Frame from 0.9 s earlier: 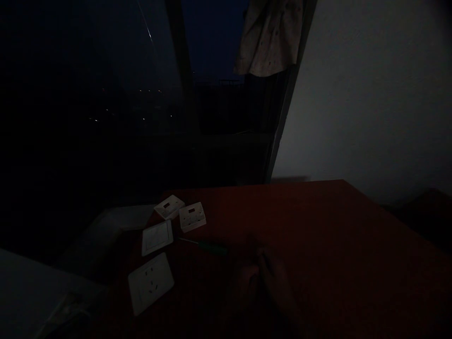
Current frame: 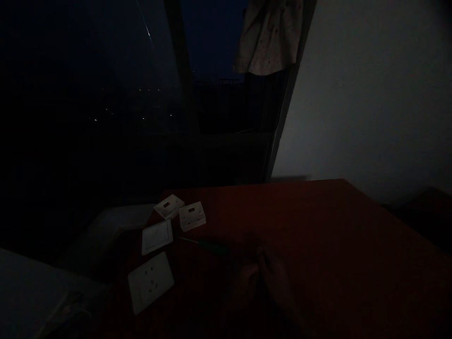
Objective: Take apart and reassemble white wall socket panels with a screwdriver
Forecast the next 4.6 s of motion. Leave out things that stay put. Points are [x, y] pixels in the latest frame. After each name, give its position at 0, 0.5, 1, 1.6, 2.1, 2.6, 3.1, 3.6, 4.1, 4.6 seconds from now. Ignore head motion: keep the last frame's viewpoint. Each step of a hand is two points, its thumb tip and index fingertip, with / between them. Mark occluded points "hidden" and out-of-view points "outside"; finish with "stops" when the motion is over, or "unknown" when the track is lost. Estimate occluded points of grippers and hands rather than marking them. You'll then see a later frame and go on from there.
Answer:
green-handled screwdriver: [204, 244] [204, 244] [204, 244] [204, 244] [209, 244] [235, 249] [260, 241] [270, 253] [281, 244] [279, 244]
white socket back box: [192, 216] [192, 216] [192, 216] [192, 216] [192, 216] [192, 216] [192, 216] [198, 216] [255, 237] [264, 242]
left hand: [257, 274]/[269, 284] [257, 274]/[269, 284] [256, 275]/[267, 284] [211, 233]/[217, 229] [201, 246]/[212, 237] [228, 250]/[239, 248] [222, 227]/[227, 211] [210, 217]/[211, 208] [261, 255]/[259, 223] [272, 267]/[269, 229]
right hand: [259, 252]/[254, 260] [259, 252]/[254, 261] [259, 252]/[254, 261] [256, 255]/[250, 258] [255, 254]/[249, 259] [250, 259]/[247, 241] [262, 251]/[259, 244] [269, 263]/[264, 255] [277, 252]/[273, 252] [276, 252]/[274, 246]

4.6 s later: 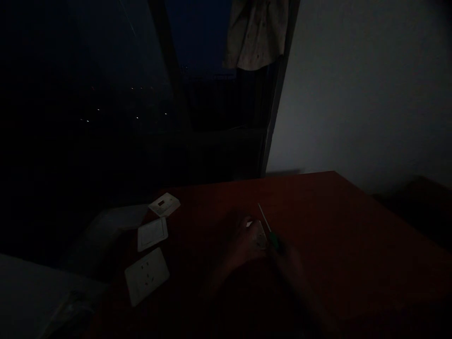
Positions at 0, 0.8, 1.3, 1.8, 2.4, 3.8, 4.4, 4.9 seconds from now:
green-handled screwdriver: [272, 235] [270, 237] [270, 237] [269, 237] [271, 244] [261, 294] [256, 284] [265, 279]
five-hole socket panel: [147, 275] hidden hidden [209, 269] [225, 249] stops
white socket cover frame: [147, 275] hidden hidden [209, 267] [225, 247] [227, 249] [229, 249] [223, 234]
right hand: [269, 244]/[268, 238] [270, 246]/[270, 240] [270, 246]/[270, 240] [271, 245]/[270, 240] [274, 255]/[273, 246] [270, 312]/[263, 291] [264, 298]/[257, 281] [274, 292]/[267, 279]

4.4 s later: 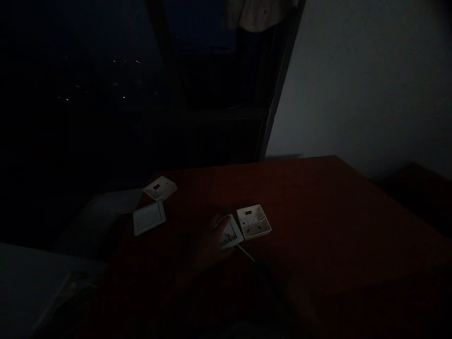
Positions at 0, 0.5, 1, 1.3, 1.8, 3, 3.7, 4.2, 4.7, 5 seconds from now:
green-handled screwdriver: [258, 265] [268, 260] [269, 260] [268, 261] [278, 246] [260, 221] stops
five-hole socket panel: [227, 234] [224, 234] [224, 233] [224, 233] [225, 233] [244, 230] stops
white socket cover frame: [229, 232] [222, 217] [216, 202] stops
left hand: [229, 248]/[230, 218] [222, 231]/[223, 204] [213, 211]/[222, 190] [218, 213]/[229, 194] [231, 245]/[229, 215] [250, 246]/[247, 216] stops
right hand: [262, 274]/[255, 260] [272, 269]/[265, 257] [274, 268]/[268, 256] [272, 269]/[267, 257] [281, 254]/[275, 247] [260, 227]/[254, 221] stops

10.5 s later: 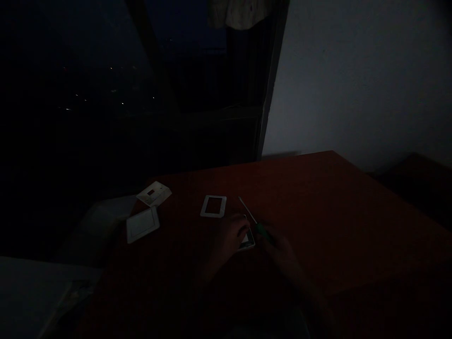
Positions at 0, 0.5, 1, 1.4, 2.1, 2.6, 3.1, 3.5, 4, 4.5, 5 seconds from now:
green-handled screwdriver: [258, 226] [265, 222] [274, 204] [270, 213] [267, 216] [265, 216] [255, 211] [253, 206] [253, 207] stops
left hand: [246, 228]/[252, 231] [237, 233]/[239, 220] [239, 250]/[232, 219] stops
right hand: [259, 235]/[253, 230] [265, 234]/[260, 224] [291, 208]/[287, 196] [275, 205]/[276, 201] [272, 207]/[274, 202] [270, 207]/[272, 202] [253, 204]/[254, 192] [249, 208]/[253, 197] [256, 200]/[247, 183] [254, 206]/[244, 187] [250, 203]/[248, 186]

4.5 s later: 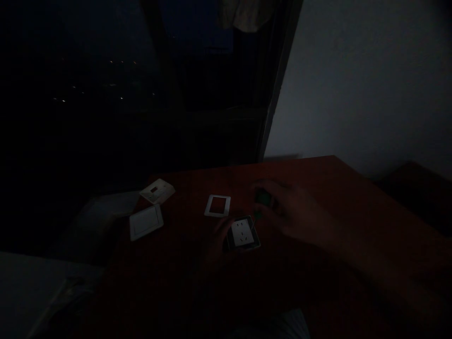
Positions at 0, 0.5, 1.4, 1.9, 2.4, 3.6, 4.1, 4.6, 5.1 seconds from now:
right hand: [261, 206]/[251, 187] [257, 203]/[254, 187] [254, 207]/[253, 189] [257, 209]/[247, 184] [255, 206]/[251, 187] [252, 203]/[251, 187] [257, 202]/[254, 185] [257, 203]/[247, 180] [259, 205]/[246, 184]

